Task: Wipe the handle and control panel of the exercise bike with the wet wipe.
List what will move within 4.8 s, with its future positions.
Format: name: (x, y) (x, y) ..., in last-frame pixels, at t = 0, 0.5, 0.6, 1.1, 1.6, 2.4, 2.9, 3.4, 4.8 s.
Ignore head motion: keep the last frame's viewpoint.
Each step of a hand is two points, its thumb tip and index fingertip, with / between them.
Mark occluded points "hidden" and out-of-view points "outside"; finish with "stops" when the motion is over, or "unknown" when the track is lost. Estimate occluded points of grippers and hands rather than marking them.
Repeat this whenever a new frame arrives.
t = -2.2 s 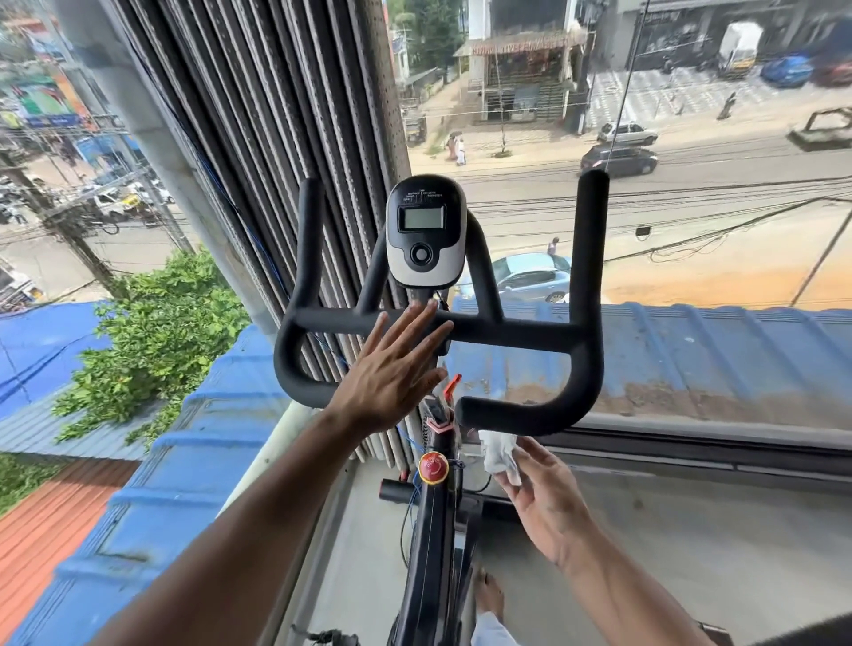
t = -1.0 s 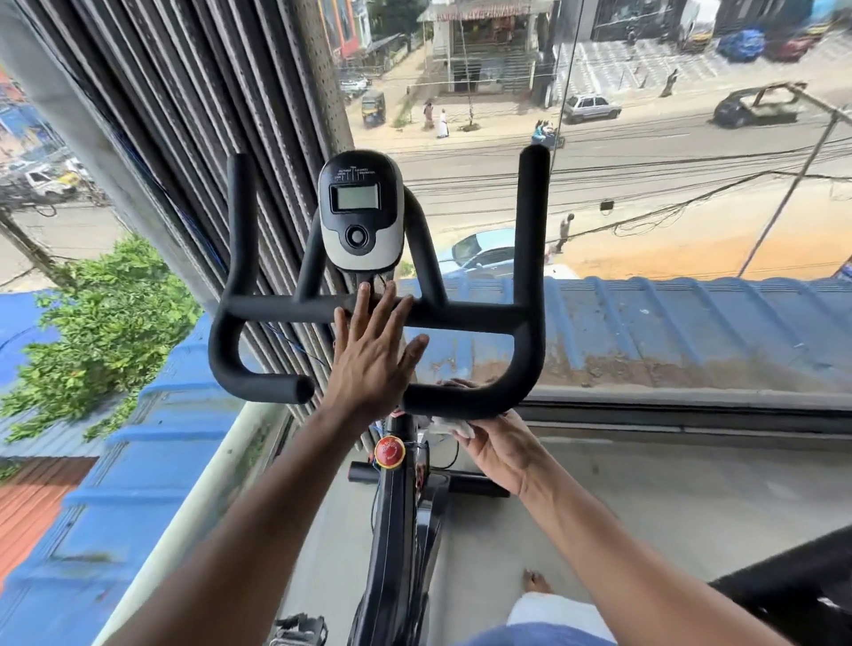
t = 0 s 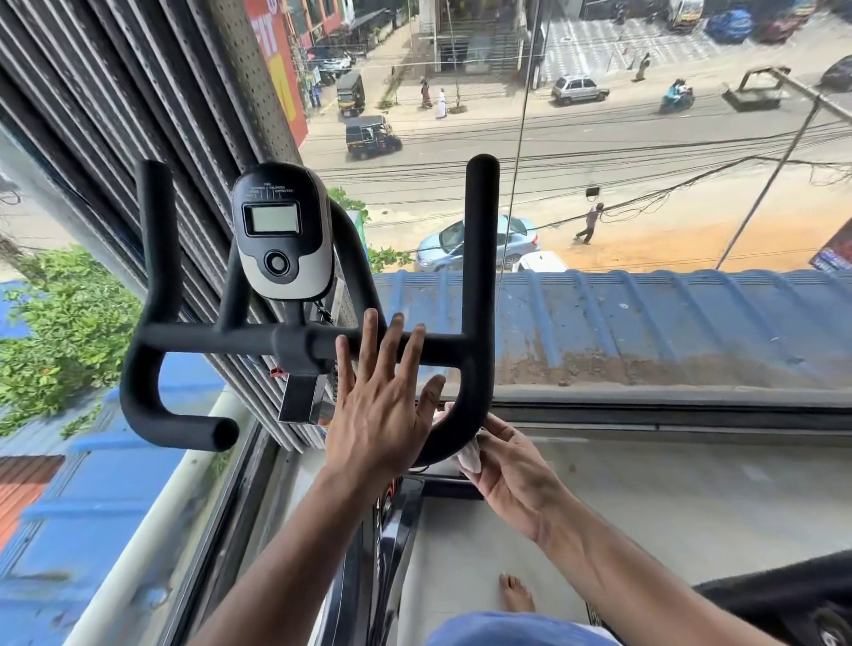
white wet wipe: (467, 456) (504, 384) (505, 367) (501, 343) (498, 308) (459, 277) (452, 255) (456, 238) (495, 282)
left hand: (436, 373)/(415, 321) (444, 351)/(420, 319) (454, 339)/(432, 301) (461, 347)/(455, 294) (465, 358)/(457, 309) (469, 362)/(458, 310) (481, 336)/(455, 290) (482, 331)/(457, 290) (484, 350)/(467, 302)
right hand: (464, 432)/(450, 414) (507, 372)/(499, 358) (512, 359)/(504, 346) (495, 337)/(491, 328) (494, 307)/(491, 300) (477, 261)/(451, 260) (478, 248)/(460, 233) (474, 230)/(452, 222) (498, 296)/(502, 288)

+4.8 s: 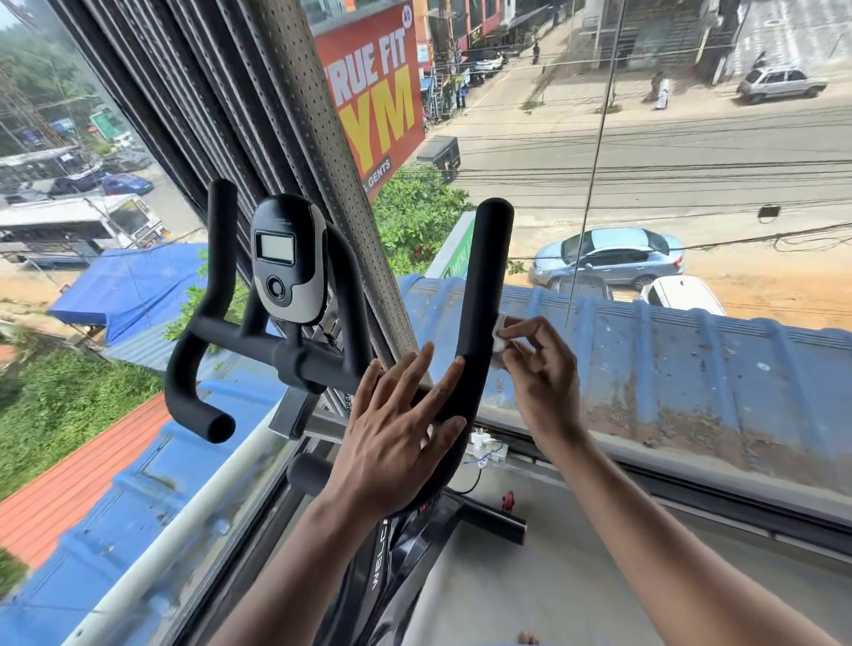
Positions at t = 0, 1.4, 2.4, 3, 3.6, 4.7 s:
white wet wipe: (501, 336) (508, 432) (417, 376) (441, 382) hidden hidden
left hand: (454, 413)/(453, 355) (345, 444)/(332, 372) (414, 407)/(349, 366) (415, 412)/(349, 366) (392, 456)/(313, 431) (352, 457)/(300, 428)
right hand: (504, 351)/(503, 345) (528, 426)/(523, 409) (418, 372)/(408, 376) (442, 379)/(434, 381) (418, 395)/(407, 394) (356, 357)/(344, 375)

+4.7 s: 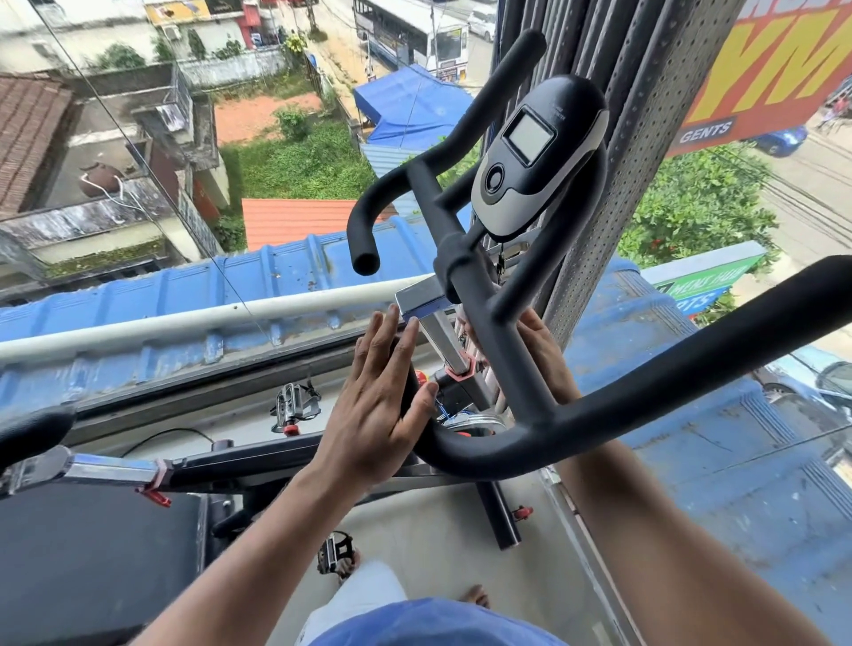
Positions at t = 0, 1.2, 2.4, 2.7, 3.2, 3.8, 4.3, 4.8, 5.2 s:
white wet wipe: hidden (555, 270) (609, 171) (557, 280) (473, 348) (394, 412) (325, 407) (351, 326) (439, 255)
left hand: (427, 380)/(411, 318) (427, 378)/(419, 321) (426, 378)/(419, 322) (427, 379)/(422, 323) (432, 384)/(424, 324) (337, 406)/(360, 345) (287, 383)/(322, 332) (319, 304)/(349, 261) (399, 238)/(425, 194)
right hand: (505, 301)/(483, 306) (534, 269)/(518, 248) (602, 186)/(607, 170) (551, 278)/(563, 272) (503, 366)/(496, 357) (403, 404)/(407, 414) (330, 392)/(333, 394) (360, 330)/(360, 323) (470, 248)/(461, 230)

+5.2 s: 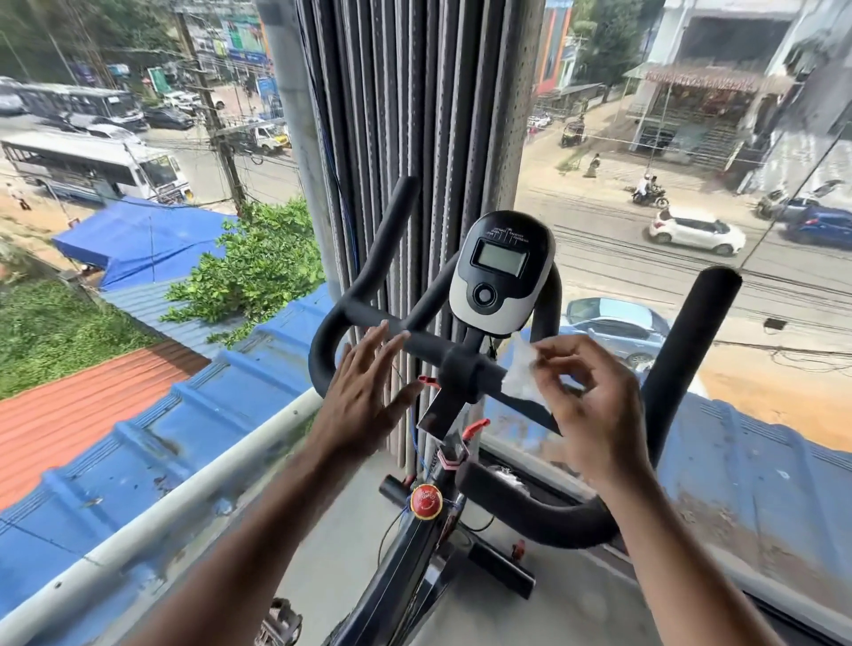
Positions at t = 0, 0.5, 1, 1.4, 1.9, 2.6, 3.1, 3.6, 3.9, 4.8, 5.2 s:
white wet wipe: (522, 372) (529, 215) (466, 237) (455, 252) (435, 283) (421, 282) (505, 223) (435, 353) (414, 406) (376, 433) (378, 426)
left hand: (420, 374)/(405, 327) (424, 346)/(409, 297) (422, 350)/(403, 304) (407, 346)/(398, 307) (387, 349)/(383, 311) (388, 359)/(382, 310) (395, 370)/(382, 308) (390, 370)/(383, 310) (361, 366)/(371, 317) (385, 307)/(406, 275) (386, 296)/(405, 270)
right hand: (538, 355)/(543, 346) (521, 230)/(522, 231) (484, 238)/(482, 239) (466, 256)/(459, 253) (447, 274)/(437, 275) (431, 274)/(421, 266) (522, 216)/(506, 204) (455, 353)/(445, 362) (419, 402)/(413, 393) (384, 428)/(380, 417) (374, 411)/(368, 402)

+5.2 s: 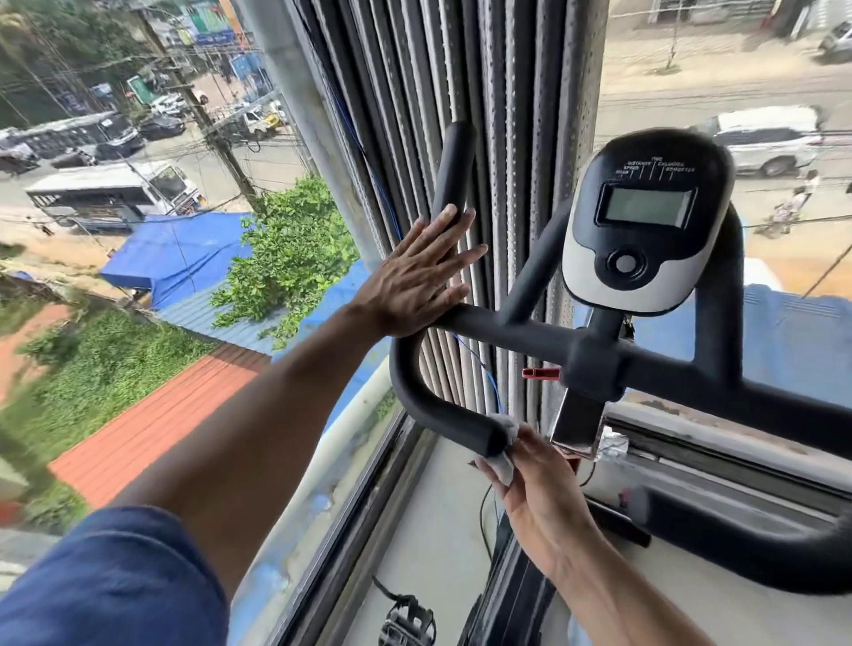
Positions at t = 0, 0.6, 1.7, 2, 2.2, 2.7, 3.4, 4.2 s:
white wet wipe: (503, 450) (507, 442) (411, 420) (428, 363) (436, 338) (432, 339) (425, 427) (518, 455)
left hand: (469, 283)/(481, 241) (465, 280)/(472, 260) (450, 252)/(474, 226) (452, 254)/(476, 228) (458, 254)/(479, 233) (454, 248)/(477, 226) (451, 269)/(465, 243) (449, 346)/(427, 288)
right hand: (494, 434)/(481, 421) (484, 417)/(485, 415) (436, 403)/(433, 394) (430, 361)/(423, 349) (426, 344)/(427, 326) (406, 340)/(416, 325) (427, 442)/(417, 426) (548, 450)/(535, 432)

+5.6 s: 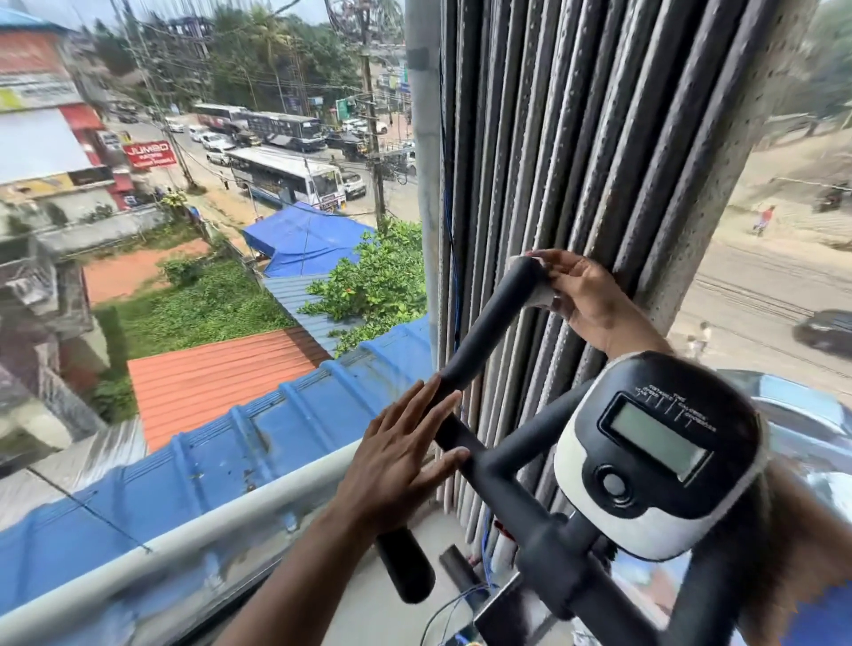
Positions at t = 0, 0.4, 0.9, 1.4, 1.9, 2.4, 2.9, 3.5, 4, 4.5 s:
white wet wipe: (535, 286) (538, 289) (538, 278) (516, 320) (492, 366) (502, 348) (480, 379) (486, 370) (468, 392) (468, 390)
left hand: (462, 448)/(456, 388) (465, 450)/(457, 389) (465, 448)/(459, 392) (467, 449)/(460, 393) (463, 453)/(439, 385) (456, 455)/(433, 388) (456, 455)/(431, 388) (439, 468)/(411, 409) (427, 463)/(408, 412) (430, 465)/(409, 413)
right hand: (539, 279)/(527, 263) (526, 291)/(546, 282) (524, 297)/(527, 275) (513, 311)/(509, 301) (495, 362)/(487, 338) (502, 344)/(493, 332) (479, 382)/(465, 374) (472, 372)/(463, 367) (450, 379)/(433, 374) (449, 369)/(436, 373)

